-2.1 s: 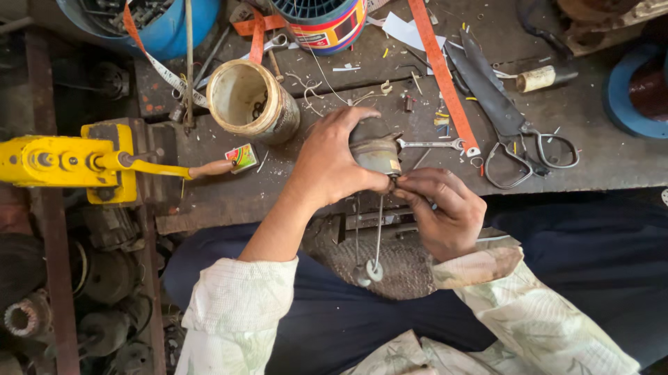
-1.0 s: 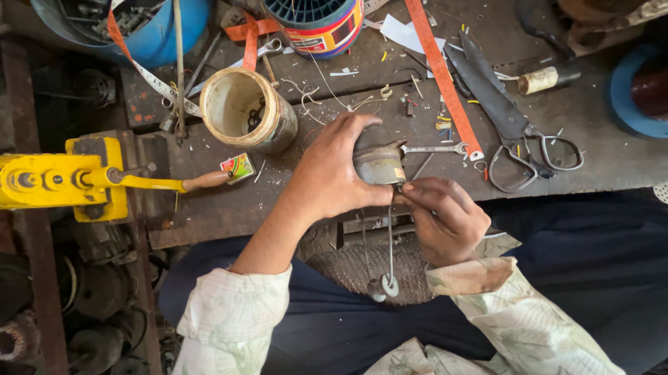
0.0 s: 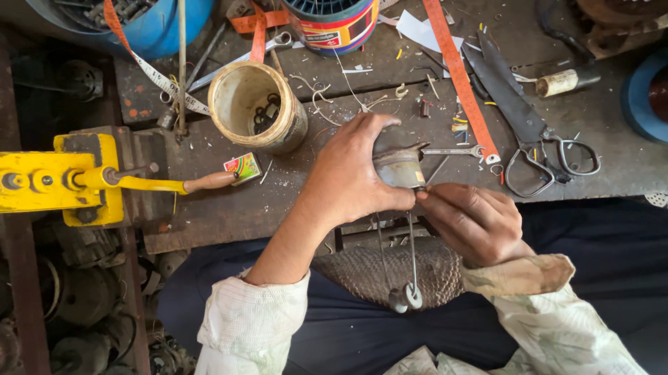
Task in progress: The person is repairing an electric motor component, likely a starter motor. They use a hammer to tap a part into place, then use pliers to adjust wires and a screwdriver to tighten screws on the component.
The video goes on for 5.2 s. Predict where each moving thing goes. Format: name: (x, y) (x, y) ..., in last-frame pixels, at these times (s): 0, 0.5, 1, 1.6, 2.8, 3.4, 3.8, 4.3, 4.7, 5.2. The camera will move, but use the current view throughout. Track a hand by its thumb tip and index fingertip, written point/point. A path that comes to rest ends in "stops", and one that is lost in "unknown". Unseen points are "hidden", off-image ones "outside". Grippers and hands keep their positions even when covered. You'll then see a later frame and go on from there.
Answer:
right hand: (430, 209)/(427, 193) (424, 205)/(430, 193) (426, 208)/(430, 193) (426, 209)/(431, 195) (426, 210)/(432, 200) (422, 206)/(427, 198) (423, 205)/(435, 199) (419, 202)/(435, 199) (429, 203)/(431, 196) (427, 205)/(429, 195)

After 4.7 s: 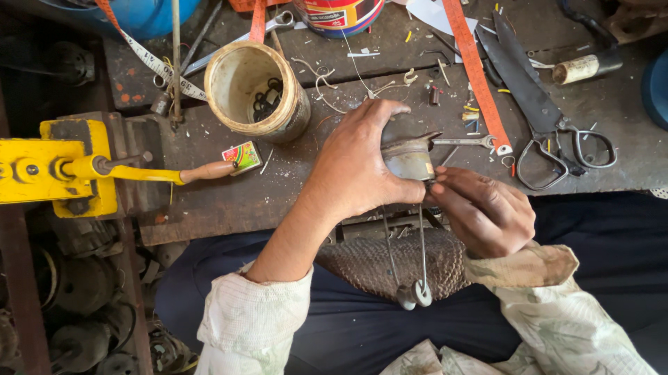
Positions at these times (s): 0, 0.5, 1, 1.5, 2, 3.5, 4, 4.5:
right hand: (437, 193)/(440, 185) (435, 194)/(437, 184) (438, 194)/(442, 182) (435, 194)/(444, 183) (439, 196)/(438, 184) (430, 193)/(449, 186) (429, 185)/(454, 186) (420, 190)/(443, 171)

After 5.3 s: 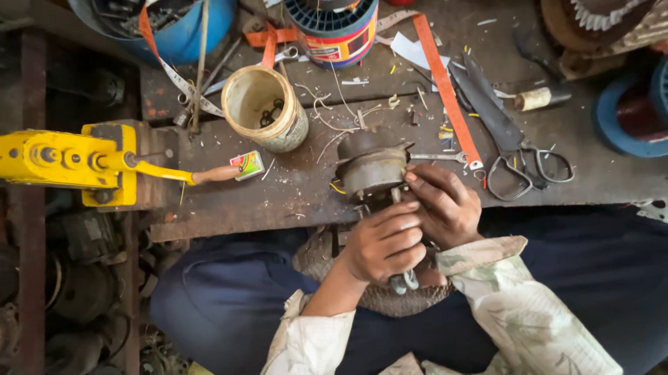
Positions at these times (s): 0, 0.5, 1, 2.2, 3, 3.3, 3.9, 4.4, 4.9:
small metal motor with long bracket arms: (374, 175) (360, 161) (329, 108) (368, 114) (365, 114) (370, 114) (379, 117) (379, 122) (369, 126)
small open-ended steel wrench: (438, 157) (438, 157) (438, 157) (438, 157) hidden hidden hidden hidden (423, 206)
small dark metal nut: (404, 185) (389, 169) hidden hidden hidden hidden hidden hidden hidden
left hand: (420, 264)/(419, 250) (415, 247)/(372, 234) (390, 116)/(359, 131) (425, 124)/(379, 137) (421, 122)/(387, 139) (427, 122)/(384, 142) (431, 137)/(421, 138) (430, 143)/(418, 144) (422, 147)/(405, 148)
right hand: (404, 191)/(411, 174) (395, 184)/(399, 154) (394, 129)/(397, 112) (407, 130)/(420, 110) (442, 162)/(446, 138) (442, 163)/(445, 137) (442, 93)/(437, 84) (430, 86)/(428, 90) (431, 234)/(422, 239)

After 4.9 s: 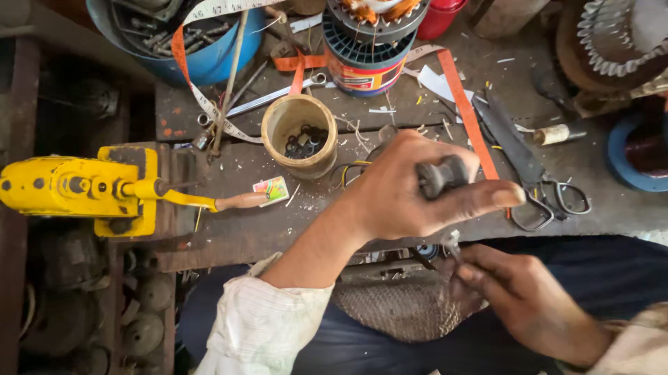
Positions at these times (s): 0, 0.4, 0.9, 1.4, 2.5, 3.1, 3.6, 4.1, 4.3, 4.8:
small metal motor with long bracket arms: (441, 177) (452, 177) (438, 168) (448, 178) (437, 178) (458, 193) (464, 190) (451, 182) (443, 179) (459, 183)
small open-ended steel wrench: (451, 242) (513, 134) hidden hidden (462, 261) hidden hidden hidden hidden hidden
left hand: (512, 206)/(479, 201) (509, 214)/(486, 204) (501, 196)/(468, 188) (515, 214)/(477, 202) (499, 215)/(452, 204) (510, 230)/(491, 201) (510, 231)/(488, 214) (502, 223)/(466, 204) (508, 213)/(469, 200) (519, 233)/(491, 209)
right hand: (467, 273)/(455, 277) (483, 151)/(481, 137) (492, 159)/(486, 139) (493, 230)/(489, 221) (464, 226)/(448, 230) (490, 176)/(476, 158) (476, 176)/(453, 148) (460, 237)/(454, 228) (452, 254)/(440, 261) (489, 164)/(481, 149)

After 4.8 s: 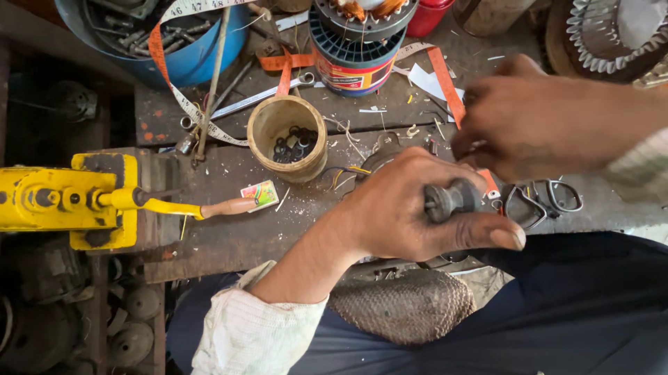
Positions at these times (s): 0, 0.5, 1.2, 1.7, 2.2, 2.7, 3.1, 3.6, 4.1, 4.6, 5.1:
small metal motor with long bracket arms: (451, 199) (445, 190) (437, 187) (437, 182) (433, 187) (441, 204) (443, 191) (452, 201) (442, 191) (411, 183) (425, 190)
small open-ended steel wrench: hidden hidden hidden hidden hidden (522, 213) hidden hidden hidden (513, 215) (515, 199)
left hand: (514, 253)/(485, 226) (509, 223)/(456, 216) (499, 215)/(479, 198) (497, 220)/(478, 210) (501, 222)/(468, 220) (496, 244)/(477, 224) (508, 235)/(485, 215) (499, 249)/(489, 211) (514, 221)/(476, 212) (471, 210)/(434, 205) (481, 227)/(458, 207)
right hand: (479, 171)/(471, 156) (462, 231)/(457, 225) (470, 159)/(451, 142) (476, 166)/(447, 139) (463, 219)/(467, 214) (494, 217)/(477, 198) (469, 184)/(453, 163) (456, 174)/(443, 152) (484, 186)/(479, 183) (489, 217)/(481, 203) (458, 157)/(442, 147)

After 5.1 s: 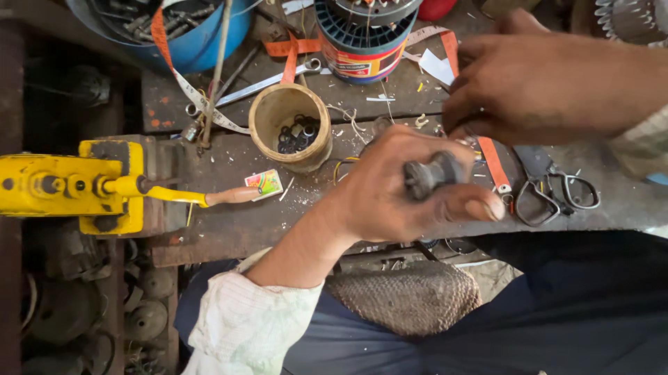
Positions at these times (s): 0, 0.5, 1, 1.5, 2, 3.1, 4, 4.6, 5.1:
small metal motor with long bracket arms: (432, 175) (418, 169) (435, 175) (428, 171) (420, 167) (423, 184) (422, 188) (420, 166) (439, 147)
small open-ended steel wrench: (528, 189) (532, 171) (536, 151) hidden hidden hidden hidden (480, 159) (482, 173)
left hand: (488, 214)/(465, 193) (479, 179)/(464, 184) (500, 209)/(478, 192) (507, 201)/(487, 187) (476, 173)/(466, 186) (487, 229)/(459, 208) (480, 198)/(461, 197) (429, 106)/(406, 118) (448, 125)/(457, 125)
right hand: (470, 144)/(454, 134) (465, 196)/(480, 211) (492, 156)/(496, 142) (474, 152)/(442, 124) (485, 178)/(485, 176) (468, 167)/(462, 149) (457, 195)/(468, 207) (501, 162)/(499, 161) (498, 178)/(498, 176)

